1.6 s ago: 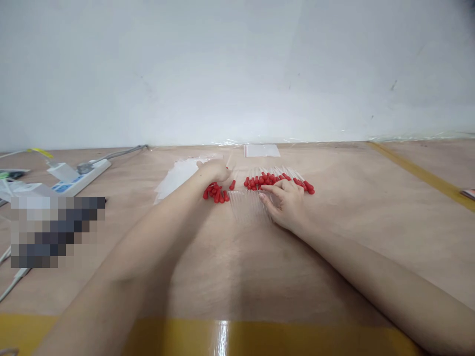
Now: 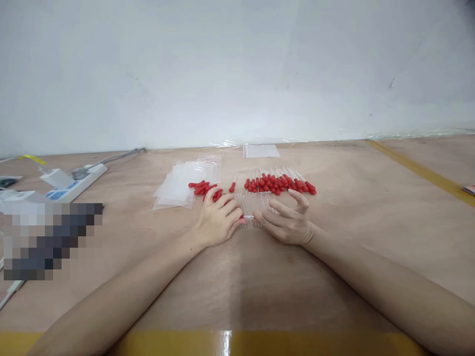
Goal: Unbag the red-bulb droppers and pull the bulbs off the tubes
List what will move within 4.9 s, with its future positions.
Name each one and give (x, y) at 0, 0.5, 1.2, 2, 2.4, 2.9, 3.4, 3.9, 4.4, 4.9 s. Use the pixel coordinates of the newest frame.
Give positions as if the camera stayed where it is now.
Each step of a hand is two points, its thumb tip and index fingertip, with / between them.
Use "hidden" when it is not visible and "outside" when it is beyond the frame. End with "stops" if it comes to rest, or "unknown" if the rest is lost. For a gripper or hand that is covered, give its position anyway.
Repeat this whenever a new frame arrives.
red rubber bulb: (242, 218) (238, 223) (200, 181) (206, 176) hidden hidden hidden hidden hidden hidden
clear dropper tube: (251, 218) (250, 221) (278, 194) (275, 208) hidden hidden hidden hidden hidden hidden
red rubber bulb: (232, 188) (232, 188) (232, 188) (232, 188) (233, 189) (230, 197) (253, 224) (256, 227) (246, 225) (233, 222)
clear dropper tube: (236, 176) (236, 176) (236, 176) (236, 176) (241, 182) (246, 190) (261, 224) (260, 227) (258, 230) (267, 219)
left hand: (245, 219)/(239, 217) (241, 221)/(236, 223) (202, 182)/(205, 191) (208, 175)/(202, 179) (235, 189)/(228, 189) (232, 197)/(227, 195) (253, 229)/(254, 220) (252, 227)/(247, 231) (251, 223)/(239, 241) (233, 210)/(221, 227)
right hand: (260, 216)/(255, 219) (265, 218)/(252, 224) (290, 198)/(293, 208) (275, 202)/(276, 206) (280, 197)/(277, 198) (281, 190)/(283, 173) (265, 224)/(261, 217) (265, 229)/(265, 226) (273, 227)/(259, 233) (284, 217)/(274, 218)

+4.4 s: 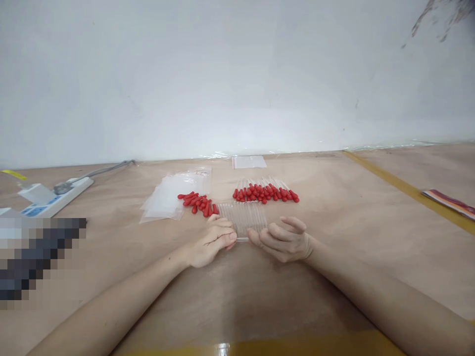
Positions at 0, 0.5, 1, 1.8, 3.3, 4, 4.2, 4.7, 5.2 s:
red rubber bulb: (228, 234) (215, 232) (186, 189) hidden hidden hidden hidden hidden hidden
clear dropper tube: (243, 239) (253, 228) (270, 209) hidden hidden hidden hidden hidden hidden
red rubber bulb: hidden hidden hidden (244, 188) (242, 232) (237, 245) (235, 249) (209, 216) (191, 194)
clear dropper tube: hidden hidden hidden hidden (250, 233) (247, 241) (247, 242) (269, 202) (269, 210)
left hand: (237, 232)/(226, 251) (219, 221)/(208, 238) (191, 191)/(189, 184) (248, 187)/(244, 184) (244, 234)/(246, 234) (240, 239)/(231, 255) (238, 236)/(228, 255) (207, 203)/(209, 216) (198, 193)/(198, 188)
right hand: (259, 236)/(245, 243) (269, 225)/(260, 227) (279, 213)/(273, 209) (261, 229)/(261, 211) (257, 234)/(253, 232) (261, 239)/(249, 245) (263, 241)/(248, 245) (282, 214)/(275, 210) (274, 214)/(272, 213)

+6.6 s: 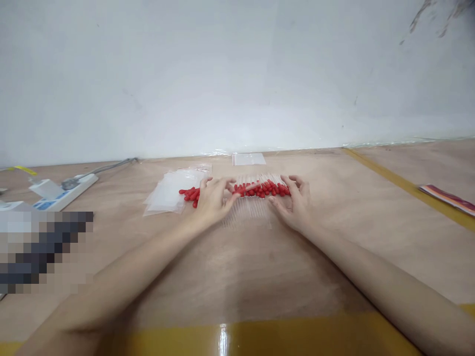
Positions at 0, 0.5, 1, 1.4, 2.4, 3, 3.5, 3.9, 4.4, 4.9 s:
red rubber bulb: (237, 187) (237, 213) (241, 223) hidden hidden hidden hidden hidden hidden hidden
clear dropper tube: (252, 185) (252, 214) (247, 224) (276, 202) (268, 212) hidden hidden hidden hidden hidden
red rubber bulb: hidden hidden hidden hidden hidden (241, 187) (241, 186) (244, 176) (243, 215) (243, 221)
clear dropper tube: hidden hidden hidden hidden hidden hidden hidden (254, 174) (257, 216) (250, 222)
left hand: (237, 192)/(235, 183) (237, 217)/(239, 208) (244, 224)/(241, 224) (210, 209)/(211, 215) (221, 185)/(212, 189) (249, 192)/(239, 189) (251, 194)/(246, 182) (244, 178)/(243, 178) (233, 220)/(238, 219) (246, 223)/(244, 221)
right hand: (272, 199)/(279, 179) (255, 215)/(250, 212) (254, 223)/(250, 223) (276, 208)/(271, 208) (261, 219)/(265, 209) (269, 208)/(266, 200) (270, 207)/(267, 198) (271, 205)/(269, 195) (259, 217)/(255, 203) (255, 223)/(253, 222)

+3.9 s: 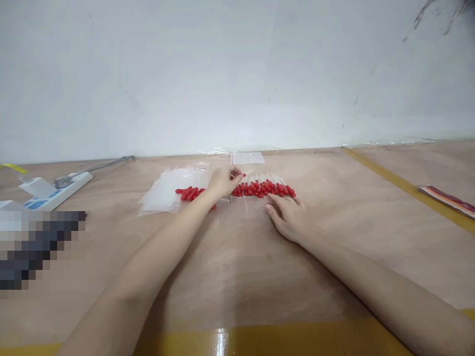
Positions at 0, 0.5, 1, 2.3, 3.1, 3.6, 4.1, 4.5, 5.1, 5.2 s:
red rubber bulb: (242, 176) (241, 215) (240, 222) (188, 185) hidden hidden hidden hidden hidden hidden
clear dropper tube: (253, 174) (255, 217) (248, 223) (270, 209) hidden hidden hidden hidden hidden hidden
red rubber bulb: hidden hidden hidden hidden (238, 187) (223, 202) (233, 217) (236, 223) (208, 206) (204, 204)
clear dropper tube: hidden hidden hidden hidden hidden (243, 196) (249, 216) (242, 223) (241, 229) (240, 229)
left hand: (242, 178)/(241, 177) (231, 221)/(235, 220) (244, 224)/(242, 222) (193, 183)/(190, 185) (243, 190)/(235, 190) (220, 205)/(217, 203) (229, 218)/(228, 216) (237, 223)/(237, 222) (234, 225)/(228, 237) (228, 222)/(222, 235)
right hand: (269, 206)/(268, 195) (257, 218)/(253, 203) (253, 224)/(251, 223) (271, 209)/(271, 209) (281, 197)/(282, 207) (270, 204)/(270, 188) (249, 218)/(245, 209) (248, 222)/(245, 222) (255, 226)/(243, 231) (260, 223)/(248, 227)

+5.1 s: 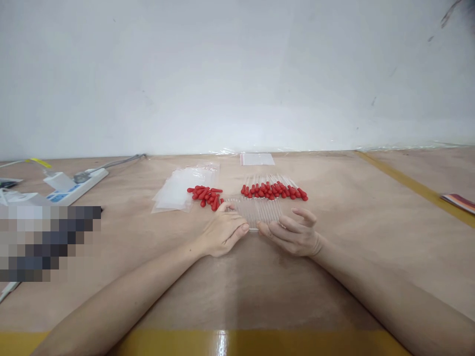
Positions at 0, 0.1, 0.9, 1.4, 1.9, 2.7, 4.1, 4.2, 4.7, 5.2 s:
red rubber bulb: (220, 205) (216, 203) (188, 185) (189, 185) hidden hidden hidden hidden hidden hidden
clear dropper tube: (254, 229) (253, 229) (286, 209) (285, 215) hidden hidden hidden hidden hidden hidden
red rubber bulb: hidden hidden hidden hidden hidden (258, 179) (247, 220) (252, 223) (249, 229) (223, 203)
clear dropper tube: hidden hidden hidden hidden hidden (267, 172) (258, 222) (259, 224) (256, 229) (269, 213)
left hand: (248, 225)/(241, 237) (241, 222)/(235, 235) (190, 186)/(183, 186) (183, 185)/(184, 184) (199, 175)/(198, 173) (262, 177)/(255, 183) (252, 225)/(254, 215) (252, 224)/(252, 221) (249, 228)/(244, 232) (228, 212)/(224, 227)
right hand: (268, 227)/(256, 232) (273, 224)/(261, 227) (294, 207)/(290, 206) (289, 208)/(286, 208) (293, 203)/(286, 201) (288, 206)/(284, 198) (263, 222)/(260, 221) (262, 223)/(259, 223) (267, 226)/(256, 230) (282, 216)/(272, 215)

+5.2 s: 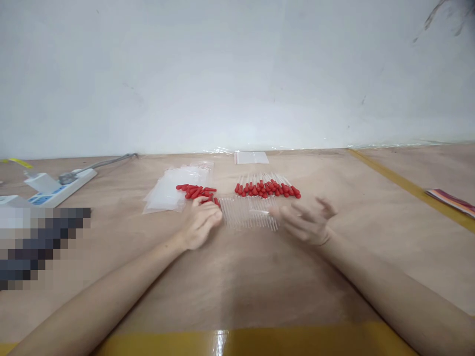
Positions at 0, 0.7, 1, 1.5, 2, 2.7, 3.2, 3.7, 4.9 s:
red rubber bulb: (215, 203) (190, 178) hidden hidden hidden hidden hidden hidden hidden
clear dropper tube: (262, 212) (281, 205) (279, 213) hidden hidden hidden hidden hidden hidden
red rubber bulb: hidden hidden hidden (246, 186) (239, 177) (234, 223) (240, 228) hidden (181, 175)
clear dropper tube: hidden hidden hidden hidden (247, 169) (249, 223) (246, 228) (246, 234) (282, 208)
left hand: (220, 211)/(216, 227) (190, 180)/(186, 178) (187, 166)/(183, 170) (252, 191)/(244, 188) (240, 181)/(236, 185) (227, 225)/(231, 220) (242, 229)/(243, 228) (238, 233)/(237, 238) (184, 173)/(182, 178)
right hand: (274, 214)/(265, 213) (288, 206)/(282, 202) (284, 206)/(280, 202) (283, 204)/(277, 202) (285, 200)/(280, 193) (253, 227)/(248, 219) (251, 229)/(250, 226) (259, 231)/(249, 235) (286, 207)/(283, 204)

